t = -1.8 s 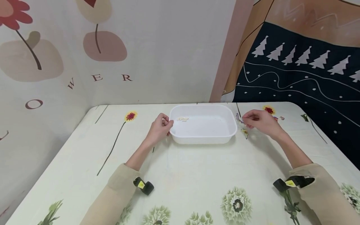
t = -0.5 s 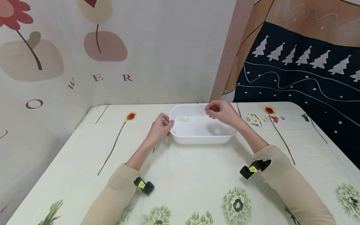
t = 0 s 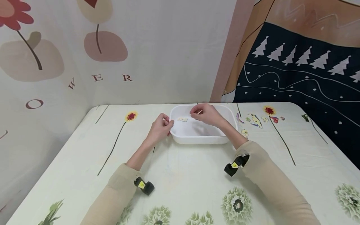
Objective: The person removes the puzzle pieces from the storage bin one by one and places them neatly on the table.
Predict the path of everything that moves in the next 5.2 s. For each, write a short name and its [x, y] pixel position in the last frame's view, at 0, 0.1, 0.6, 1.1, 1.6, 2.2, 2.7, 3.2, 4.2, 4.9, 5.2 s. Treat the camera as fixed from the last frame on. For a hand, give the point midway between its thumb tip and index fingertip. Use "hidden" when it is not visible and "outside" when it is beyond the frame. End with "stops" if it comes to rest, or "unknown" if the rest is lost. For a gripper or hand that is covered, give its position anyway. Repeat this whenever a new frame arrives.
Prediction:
small pink-purple puzzle piece: [186, 119] [186, 119] [186, 119] [186, 119] [186, 119] [186, 119] [194, 115] [206, 114] [243, 119] [252, 127] [252, 132]
right hand: [187, 115] [184, 116] [179, 118] [181, 123] [181, 122] [179, 118] [188, 112] [202, 110] [241, 115] [249, 125] [249, 130]

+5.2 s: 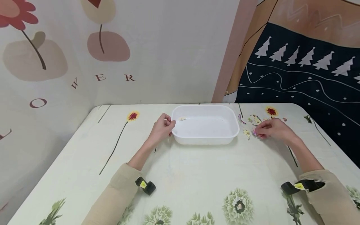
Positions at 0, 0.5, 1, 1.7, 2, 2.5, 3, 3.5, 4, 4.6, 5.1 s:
right hand: [251, 131] [252, 132] [253, 130] [249, 123] [243, 118] [230, 113] [213, 112] [196, 112] [183, 113] [177, 116] [180, 121]

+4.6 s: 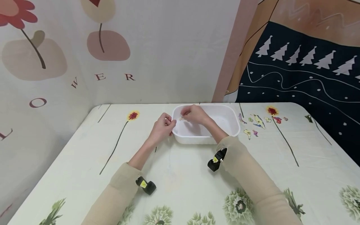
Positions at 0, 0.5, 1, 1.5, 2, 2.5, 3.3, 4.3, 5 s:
small green puzzle piece: [183, 118] [184, 119] [185, 118] [186, 118] [188, 118] [190, 119] [199, 113] [232, 108] [255, 119]
right hand: [178, 116] [181, 120] [182, 120] [183, 120] [185, 121] [185, 121] [194, 111] [229, 108] [252, 119]

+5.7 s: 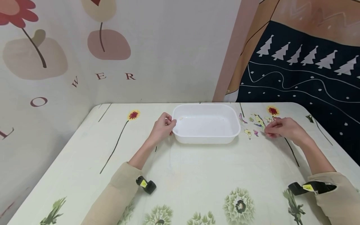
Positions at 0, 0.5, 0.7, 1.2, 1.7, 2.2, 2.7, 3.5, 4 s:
right hand: [261, 130] [260, 134] [261, 133] [263, 132] [259, 123] [249, 118] [235, 112] [204, 111] [188, 113]

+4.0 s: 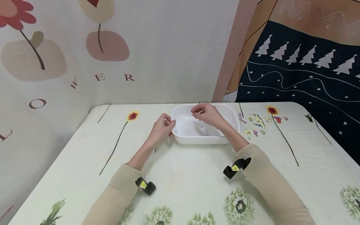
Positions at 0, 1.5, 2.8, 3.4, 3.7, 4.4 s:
small pale yellow puzzle piece: [181, 119] [182, 119] [181, 115] [190, 114] [198, 115] [225, 115]
right hand: [188, 113] [177, 122] [174, 115] [185, 112] [194, 112] [223, 112]

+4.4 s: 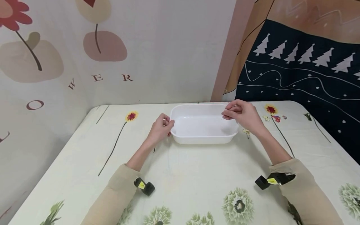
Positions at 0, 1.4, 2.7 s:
small pale yellow puzzle piece: [223, 115] [267, 123] [272, 131]
right hand: [221, 111] [264, 121] [269, 130]

